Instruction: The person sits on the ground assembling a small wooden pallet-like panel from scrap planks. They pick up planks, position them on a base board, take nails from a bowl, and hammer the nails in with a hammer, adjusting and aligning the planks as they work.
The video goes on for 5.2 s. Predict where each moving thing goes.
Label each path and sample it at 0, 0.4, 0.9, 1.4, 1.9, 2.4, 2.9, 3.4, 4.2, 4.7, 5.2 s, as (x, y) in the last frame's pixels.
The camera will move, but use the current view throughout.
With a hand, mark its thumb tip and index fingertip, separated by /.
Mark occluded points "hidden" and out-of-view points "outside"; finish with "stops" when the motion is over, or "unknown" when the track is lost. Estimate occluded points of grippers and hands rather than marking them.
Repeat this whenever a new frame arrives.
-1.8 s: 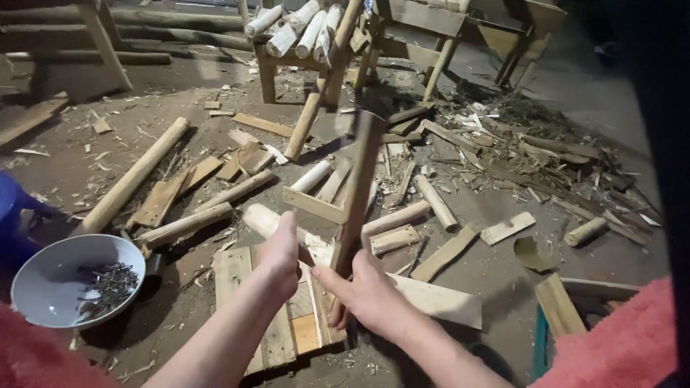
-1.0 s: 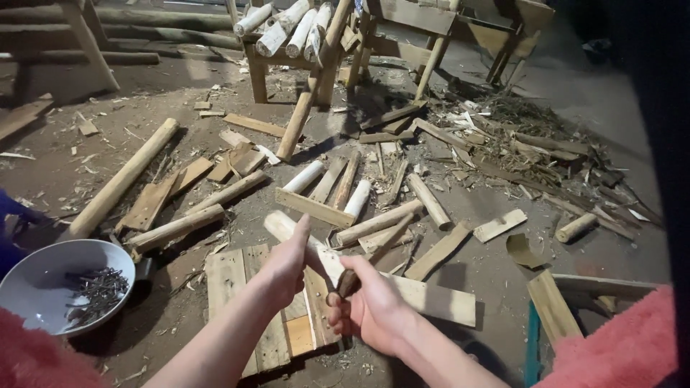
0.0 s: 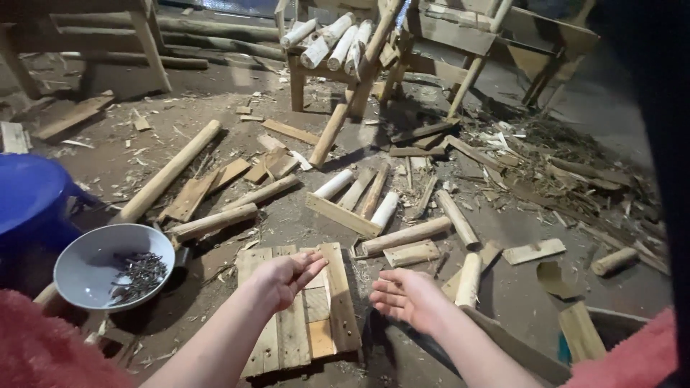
left hand: (303, 263)/(312, 257) (276, 263)/(288, 267) (178, 302)/(185, 294) (224, 311)/(221, 325) (298, 362)/(278, 275) (291, 369)/(279, 295) (292, 374)/(279, 297) (291, 369)/(278, 296) (292, 377)/(278, 292) (290, 374)/(278, 294) (289, 372)/(277, 293)
right hand: (388, 276)/(380, 280) (346, 291)/(344, 302) (336, 317)/(328, 320) (351, 342)/(367, 355) (317, 386)/outside (303, 374)/(298, 383) (319, 366)/(312, 317) (292, 370)/(319, 318) (305, 374)/(310, 324) (309, 375)/(308, 323) (313, 376)/(308, 323)

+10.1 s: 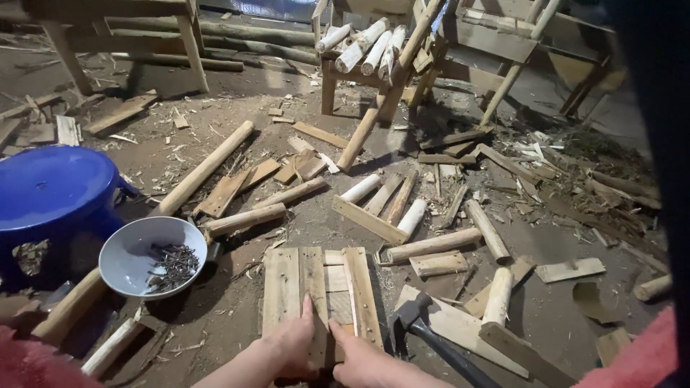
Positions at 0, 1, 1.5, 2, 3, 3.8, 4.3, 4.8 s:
wide brown plank with nail holes: (222, 194) (222, 194) (222, 194) (222, 194) (222, 194) (220, 194) (216, 213) (252, 197)
left hand: (314, 375)/(303, 294) (311, 374)/(302, 294) (312, 375)/(301, 293) (311, 343)/(321, 318) (194, 211)/(200, 214) (216, 215)/(195, 226) (200, 196)/(198, 197) (250, 199)/(213, 197)
right hand: (348, 370)/(335, 320) (345, 378)/(329, 319) (344, 354)/(336, 316) (340, 360)/(329, 324) (317, 381)/(299, 318) (321, 367)/(297, 319) (318, 358)/(297, 315) (321, 346)/(299, 316)

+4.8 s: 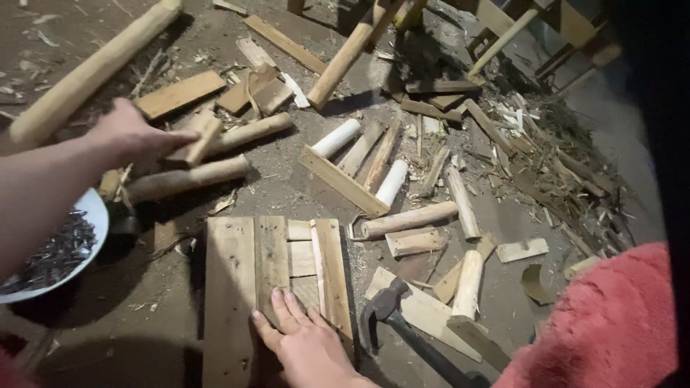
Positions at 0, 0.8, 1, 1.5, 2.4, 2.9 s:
thin tan wooden slat: hidden (85, 88) (83, 91) (75, 105) stops
left hand: (191, 138)/(127, 122) (104, 114)/(83, 131) (146, 113)/(112, 124) (274, 276)/(271, 249) (288, 294)/(287, 274) (278, 289)/(242, 262)
right hand: (285, 356)/(259, 315) (282, 380)/(258, 313) (286, 383)/(255, 315) (281, 370)/(277, 345) (284, 370)/(250, 346) (341, 359)/(321, 335)

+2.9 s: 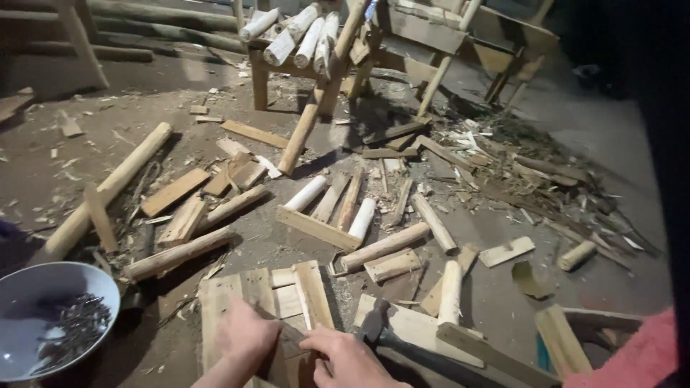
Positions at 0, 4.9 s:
left hand: (275, 326)/(243, 311) (264, 311)/(247, 318)

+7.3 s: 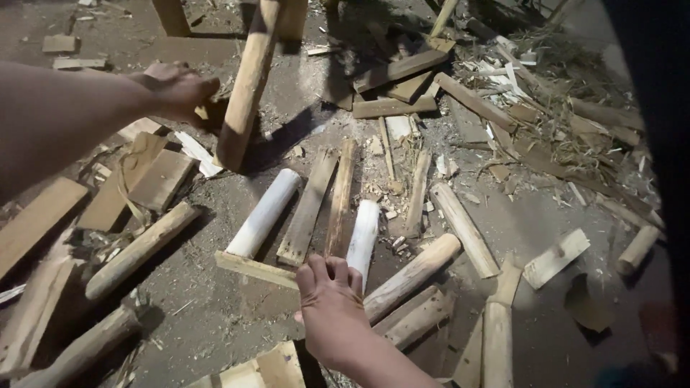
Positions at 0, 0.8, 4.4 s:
long orange-brown plank: (189, 99) outside outside
left hand: (207, 128)/(197, 99) outside outside
right hand: (325, 313)/(301, 286) (258, 372)/(278, 336) outside

